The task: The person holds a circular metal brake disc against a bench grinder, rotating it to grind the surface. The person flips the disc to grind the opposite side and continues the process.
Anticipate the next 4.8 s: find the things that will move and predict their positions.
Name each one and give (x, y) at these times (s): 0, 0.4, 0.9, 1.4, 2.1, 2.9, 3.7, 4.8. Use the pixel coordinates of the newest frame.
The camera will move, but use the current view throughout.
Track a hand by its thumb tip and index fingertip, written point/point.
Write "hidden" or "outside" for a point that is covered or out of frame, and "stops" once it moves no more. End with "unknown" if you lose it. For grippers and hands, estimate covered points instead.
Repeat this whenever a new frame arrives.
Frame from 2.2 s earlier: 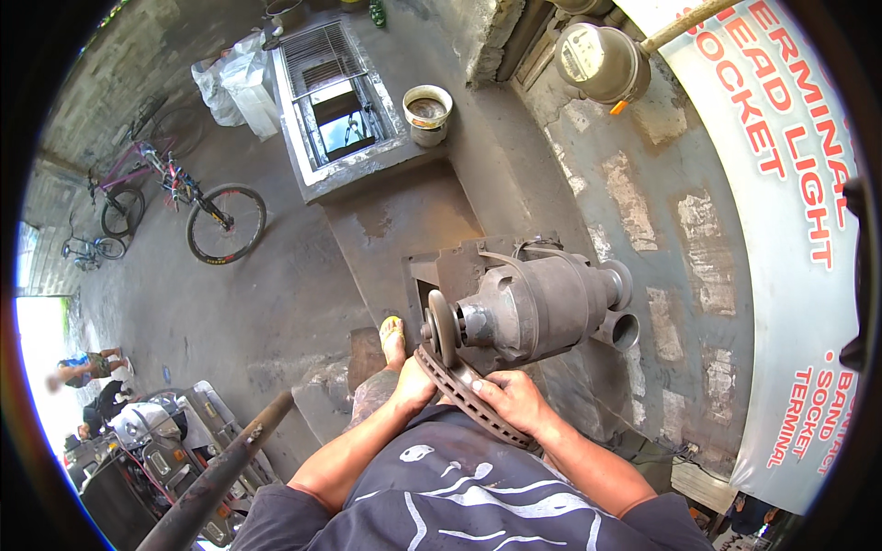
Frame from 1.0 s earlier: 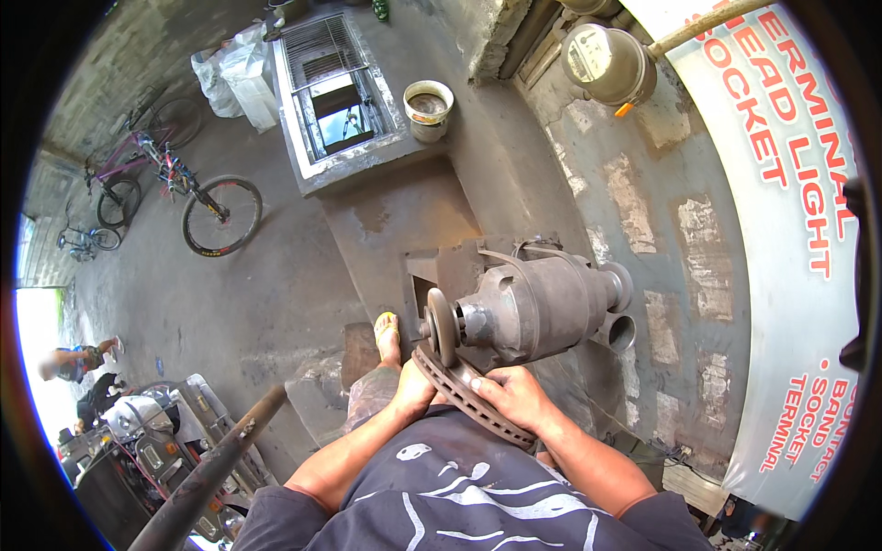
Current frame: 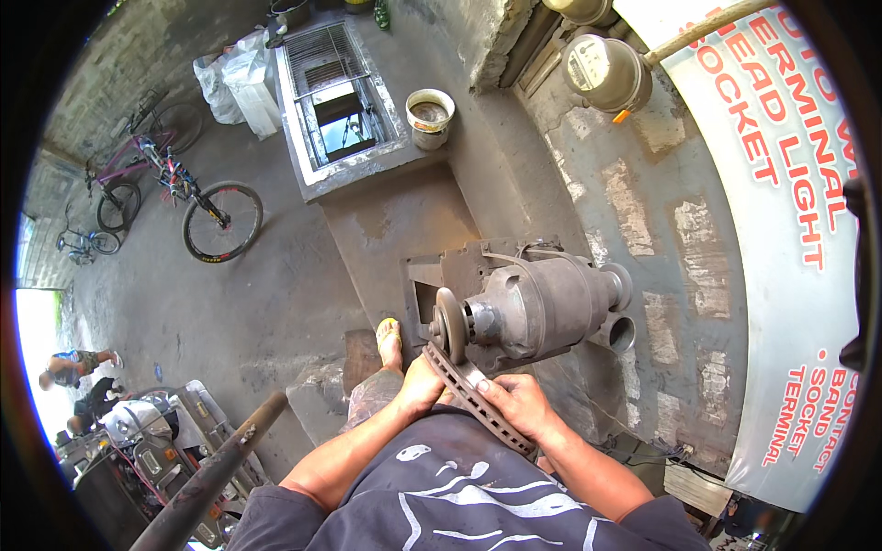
left hand: (457, 367)/(453, 359) (452, 369)/(452, 367) (454, 364)/(452, 360) (461, 364)/(463, 357) (463, 358)/(455, 345) (465, 362)/(455, 349) (466, 365)/(446, 341) (463, 367)/(452, 352)

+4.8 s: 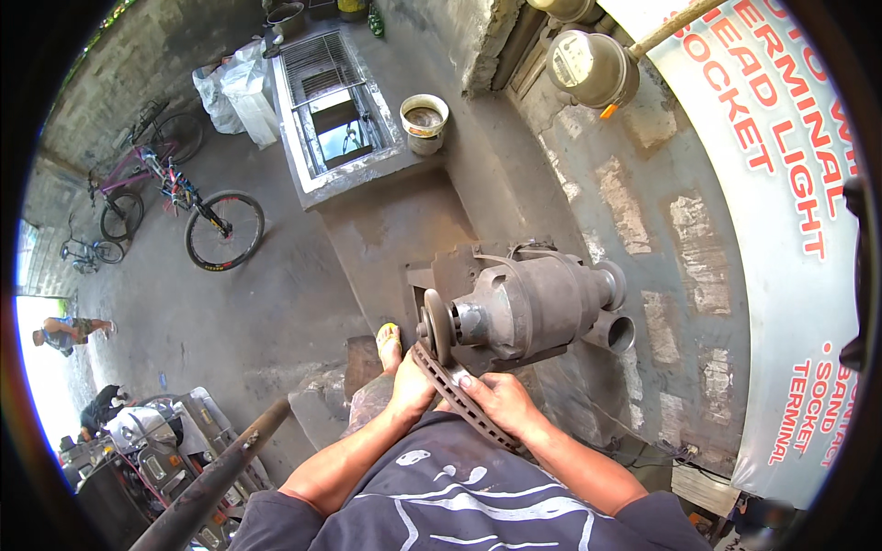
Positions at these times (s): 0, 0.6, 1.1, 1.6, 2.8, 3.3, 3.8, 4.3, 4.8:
left hand: (454, 364)/(444, 350) (450, 356)/(443, 339) (454, 357)/(457, 358) (457, 361)/(460, 364) (457, 353)/(445, 334) (450, 360)/(429, 335) (455, 358)/(447, 344) stops

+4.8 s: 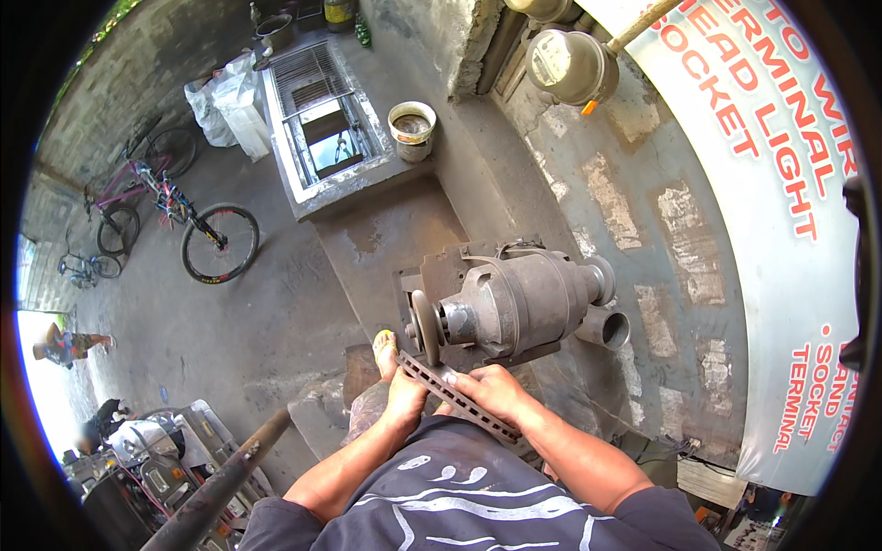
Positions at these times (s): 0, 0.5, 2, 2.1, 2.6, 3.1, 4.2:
right hand: (452, 379)/(465, 395) (458, 378)/(469, 388) (460, 380)/(472, 389) (459, 382)/(470, 388) (469, 378)/(479, 392) (464, 376)/(473, 390) (467, 396)/(469, 398)

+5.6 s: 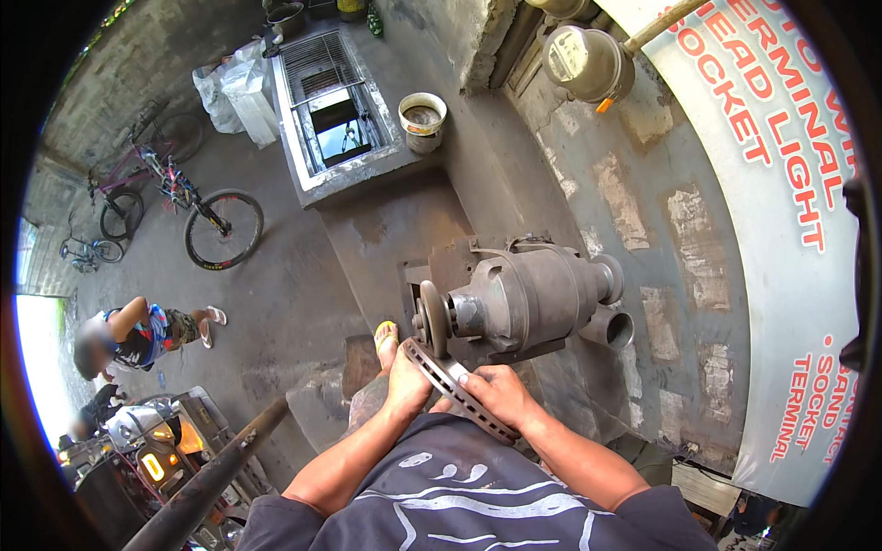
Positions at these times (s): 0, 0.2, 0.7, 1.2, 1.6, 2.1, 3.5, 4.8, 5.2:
left hand: (447, 355)/(435, 341) (445, 356)/(427, 337) (440, 359)/(425, 343) (452, 358)/(445, 340) (450, 354)/(449, 343) (452, 357)/(444, 343) (448, 350)/(431, 330) (442, 362)/(441, 357) (442, 361)/(439, 356)

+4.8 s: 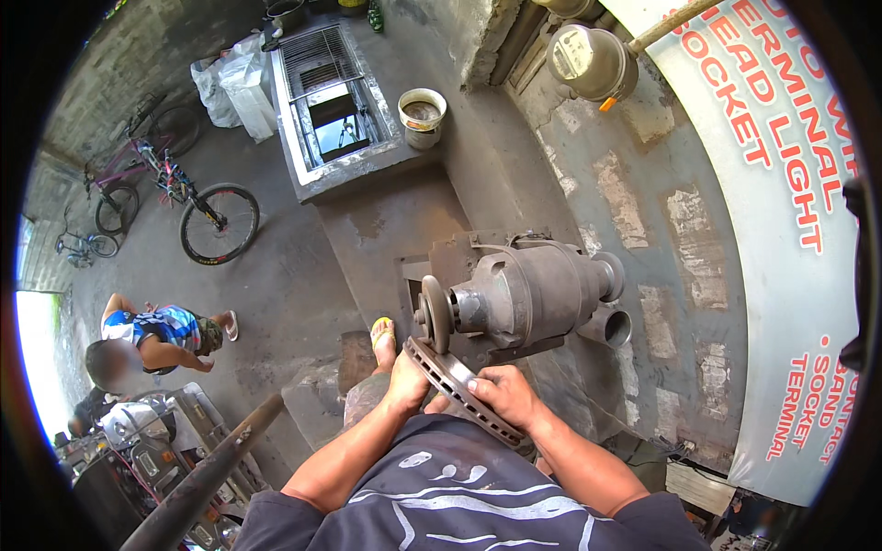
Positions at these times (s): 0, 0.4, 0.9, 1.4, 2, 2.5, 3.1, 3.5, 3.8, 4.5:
left hand: (442, 355)/(441, 351) (443, 355)/(440, 349) (449, 343)/(429, 318) (445, 347)/(440, 333) (449, 348)/(411, 313) (448, 350)/(410, 315) (448, 347)/(444, 339) (446, 358)/(444, 351) (446, 357)/(448, 352) (445, 346)/(443, 338)
right hand: (470, 383)/(472, 393) (460, 366)/(462, 384) (467, 369)/(473, 381) (467, 366)/(477, 383) (470, 374)/(477, 381) (466, 369)/(475, 380) (477, 379)/(476, 388) (471, 373)/(469, 391) (462, 371)/(470, 385) (462, 363)/(470, 384)

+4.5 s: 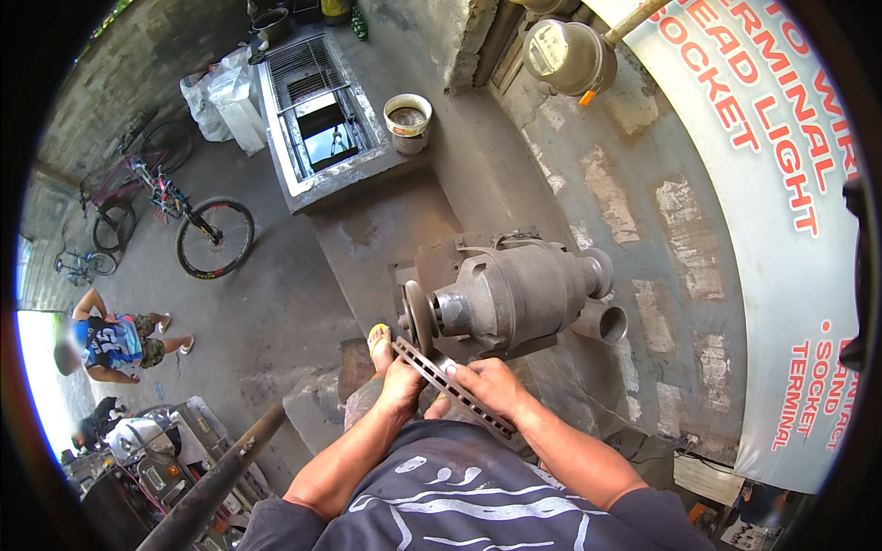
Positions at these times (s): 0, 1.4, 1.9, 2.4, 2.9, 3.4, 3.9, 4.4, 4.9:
left hand: (434, 353)/(433, 345) (437, 360)/(426, 344) (433, 351)/(431, 337) (436, 368)/(438, 361) (431, 359)/(432, 355) (428, 360)/(429, 356) (426, 358)/(400, 336) (434, 357)/(428, 352) (425, 350)/(425, 350)
right hand: (450, 370)/(461, 390) (449, 371)/(460, 394) (461, 389)/(463, 394) (451, 375)/(459, 392) (455, 381)/(464, 392) (455, 381)/(460, 394) (465, 387)/(469, 396) (457, 386)/(470, 395) (448, 377)/(464, 393)

